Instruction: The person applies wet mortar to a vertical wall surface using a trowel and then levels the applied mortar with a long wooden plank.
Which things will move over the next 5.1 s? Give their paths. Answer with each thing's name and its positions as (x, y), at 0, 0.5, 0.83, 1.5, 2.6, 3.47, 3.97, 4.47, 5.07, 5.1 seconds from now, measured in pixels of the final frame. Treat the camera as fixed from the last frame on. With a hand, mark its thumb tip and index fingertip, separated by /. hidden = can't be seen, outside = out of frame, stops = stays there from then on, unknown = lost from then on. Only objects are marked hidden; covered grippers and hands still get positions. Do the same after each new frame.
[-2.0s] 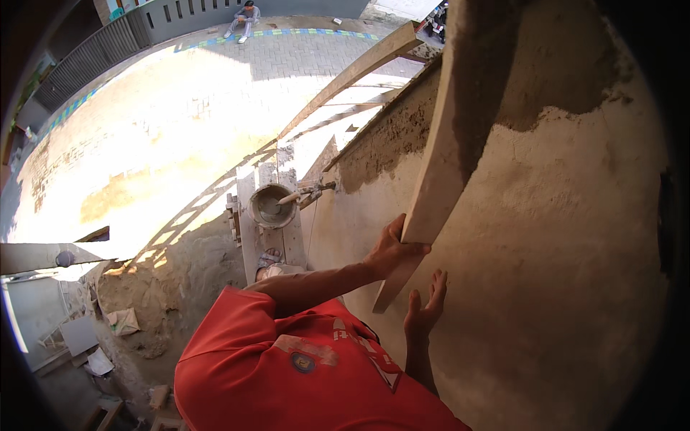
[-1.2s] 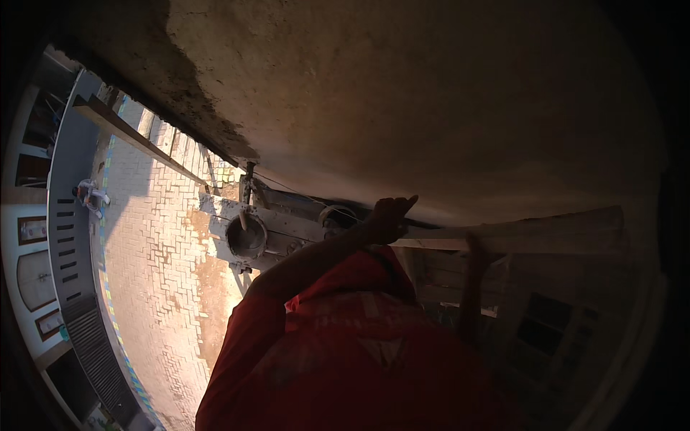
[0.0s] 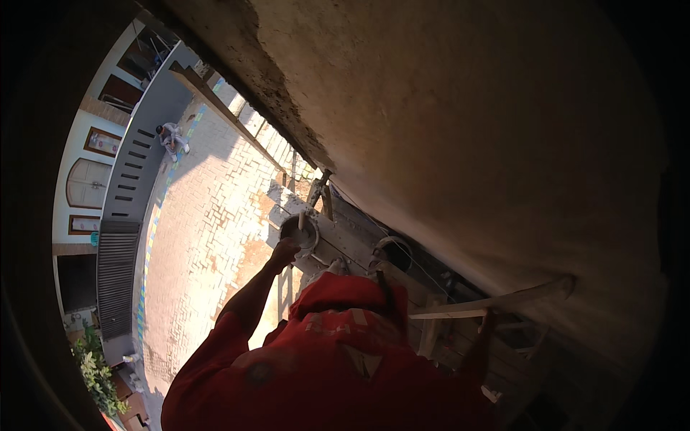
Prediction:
long wooden plank: (485, 307) (476, 307) (468, 307) (450, 307) stops
round mortar bucket: (299, 235) (299, 235) (299, 235) (299, 235) (304, 237) (291, 230) (273, 222) (269, 223) (263, 266) (263, 267)
wooden-handled trowel: (301, 226) (301, 226) (301, 226) (301, 226) (312, 230) (320, 205) (311, 225) (292, 221) (262, 193) (270, 168)
left hand: (299, 250)/(297, 242) (315, 259)/(313, 261) (320, 248)/(320, 246) (322, 273)/(317, 273) (308, 254)/(304, 251) (288, 253)/(280, 243) (270, 248)/(263, 235) (266, 250)/(260, 238) (260, 289)/(253, 281) (260, 290)/(254, 281)
right hand: (486, 307)/(491, 311) (441, 269)/(451, 264) (436, 279)/(445, 272) (371, 240)/(370, 231) (321, 228)/(319, 225) (339, 205)/(336, 200) (330, 226)/(326, 216) (314, 222)/(312, 209) (283, 180)/(286, 170) (290, 162)/(296, 153)

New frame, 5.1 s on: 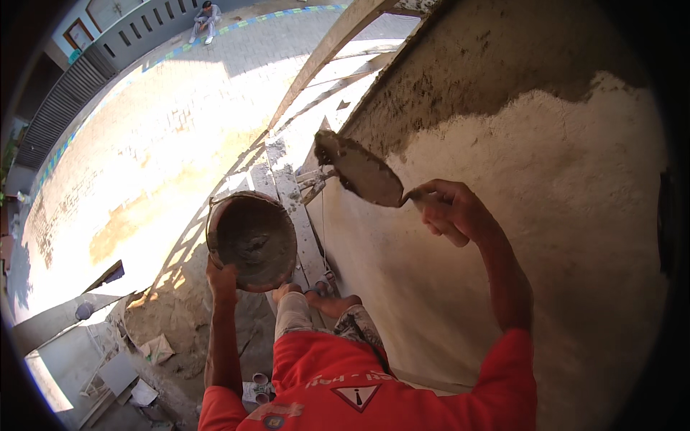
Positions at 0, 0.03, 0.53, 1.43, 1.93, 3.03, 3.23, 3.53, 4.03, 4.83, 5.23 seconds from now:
round mortar bucket: (252, 241) (252, 242) (295, 237) (305, 219) (254, 233) (324, 215) (316, 215) (289, 216) (246, 238) (312, 225) (304, 215)
wooden-handled trowel: (390, 192) (411, 172) (386, 232) (346, 223) (389, 144) (344, 242) (341, 236) (327, 219) (378, 173) (337, 244) (331, 234)
left hand: (231, 266)/(225, 249) (230, 266)/(225, 249) (265, 260)/(261, 238) (271, 245)/(267, 218) (232, 265)/(225, 244) (292, 236)/(286, 207) (284, 237)/(279, 209) (259, 242)/(254, 219) (231, 262)/(223, 246) (292, 245)/(284, 213) (278, 238)/(271, 210)
right hand: (431, 205)/(427, 191) (442, 191)/(438, 181) (418, 251)/(414, 231) (373, 249)/(376, 228) (419, 155)/(417, 148) (364, 259)/(361, 242) (361, 256)/(360, 240) (357, 240)/(359, 226) (400, 189)/(403, 181) (350, 254)/(345, 241) (351, 250)/(351, 237)

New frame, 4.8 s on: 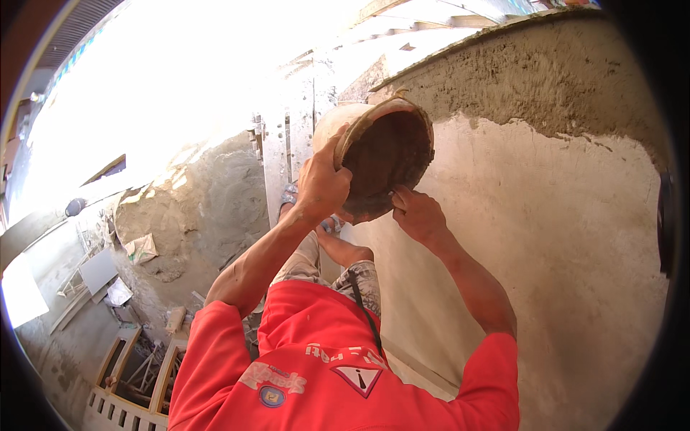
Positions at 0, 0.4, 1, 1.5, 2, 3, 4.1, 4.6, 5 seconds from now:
round mortar bucket: (377, 159) (374, 145) (292, 138) (313, 161) (378, 153) (299, 138) (351, 154) (340, 143) (291, 142)
wooden-handled trowel: (389, 191) (385, 178) (380, 149) (513, 129) (394, 177) (349, 170) (363, 181) (361, 169) (338, 153)
left hand: (342, 175)/(343, 132) (330, 161)/(329, 123) (258, 165)/(253, 136) (280, 181)/(275, 155) (342, 169)/(342, 125) (269, 159)/(267, 135) (320, 168)/(321, 132) (305, 158)/(304, 126) (264, 162)/(262, 141)
right hand: (397, 207)/(396, 190) (400, 202)/(405, 187) (430, 176)/(433, 144) (519, 157)/(524, 144) (414, 196)/(408, 178) (387, 198)/(392, 167) (377, 199)/(373, 183) (373, 191)/(378, 179) (364, 177)/(371, 157)

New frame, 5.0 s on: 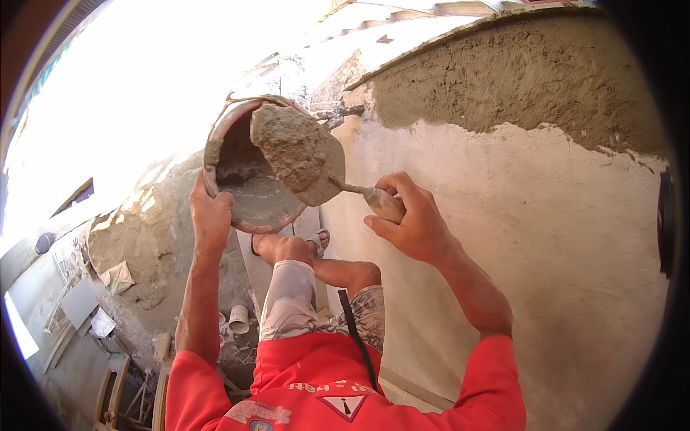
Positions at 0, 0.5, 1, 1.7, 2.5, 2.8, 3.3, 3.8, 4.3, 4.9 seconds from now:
long wooden plank: (416, 390) (416, 390) (416, 390) (416, 390) (416, 390) (416, 390) (416, 390) (416, 390) (416, 390) (448, 379)
round mortar bucket: (259, 166) (235, 192) (330, 180) (313, 161) (236, 185) (271, 184) (286, 151) (267, 153) stops
wooden-handled trowel: (323, 176) (519, 153) (361, 177) (346, 174) (518, 116) (376, 189) (296, 151) stops
left hand: (224, 198)/(218, 167) (207, 216)/(201, 191) (286, 202)/(286, 152) (262, 185)/(260, 146) (203, 208)/(195, 182) (238, 207)/(234, 182) (268, 179)/(263, 169) (257, 176)/(247, 177) (321, 202)/(318, 180) (383, 282)/(385, 267)
right hand: (372, 217)/(380, 185) (510, 188)/(516, 175) (391, 206)/(387, 192) (379, 205)/(382, 189) (513, 143)/(519, 134) (400, 217)/(401, 193) (347, 225)/(349, 208) (355, 340)/(359, 336) (353, 373)/(353, 382) (394, 350)/(395, 351)

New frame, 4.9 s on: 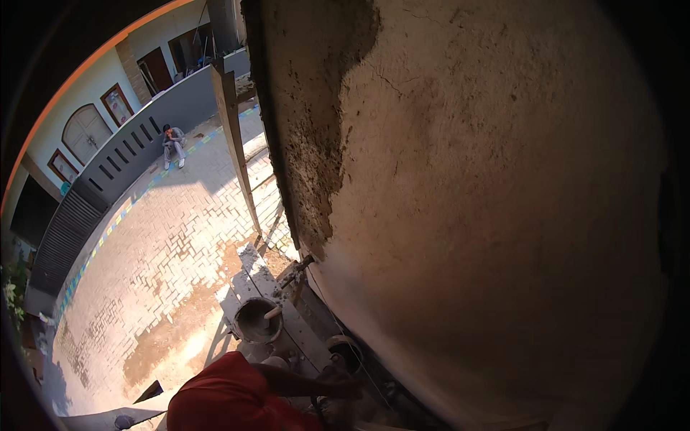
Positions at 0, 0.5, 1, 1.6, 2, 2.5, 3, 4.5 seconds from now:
long wooden plank: (435, 419) (394, 382) (358, 364) (382, 348) (389, 318) (380, 305) (379, 287) (420, 292)
left hand: (359, 369)/(361, 358) (362, 356)/(362, 346) (367, 360)/(362, 353) (368, 332)/(375, 332) (355, 284)/(356, 296) (350, 272)/(353, 281) (354, 256)/(356, 269) (409, 281)/(405, 283)
right hand: (427, 415)/(436, 415) (369, 379)/(388, 362) (392, 391)/(410, 369) (416, 395)/(439, 387) (428, 360)/(437, 360) (416, 353)/(431, 347) (427, 351)/(446, 345) (493, 401)/(524, 395)

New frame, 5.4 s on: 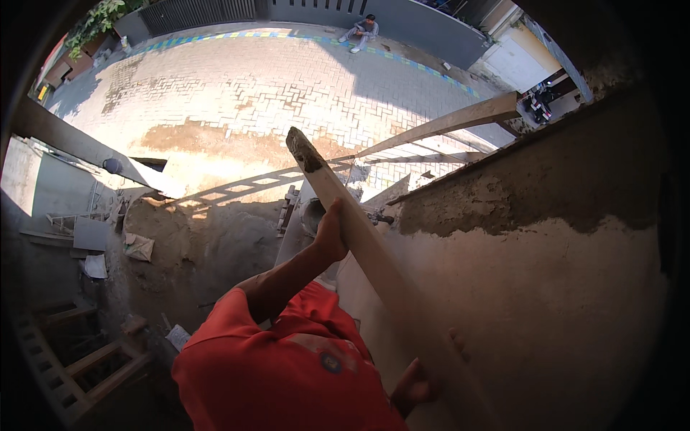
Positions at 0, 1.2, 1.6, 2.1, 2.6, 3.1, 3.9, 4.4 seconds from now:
long wooden plank: (383, 275) (364, 277) (392, 307) (419, 319) (420, 314) (420, 303) (444, 299) (465, 292)
left hand: (337, 198)/(354, 204) (301, 213)/(316, 216) (362, 223)/(367, 231) (430, 271)/(419, 276) (432, 263)/(422, 268) (432, 250)/(424, 256) (457, 257)/(447, 261) (481, 265)/(466, 268)
right hand: (441, 371)/(468, 348) (408, 336)/(428, 311) (421, 382)/(425, 368) (415, 394)/(414, 387) (410, 372)/(406, 366) (409, 362)/(405, 354) (411, 371)/(415, 372) (416, 378)/(420, 381)

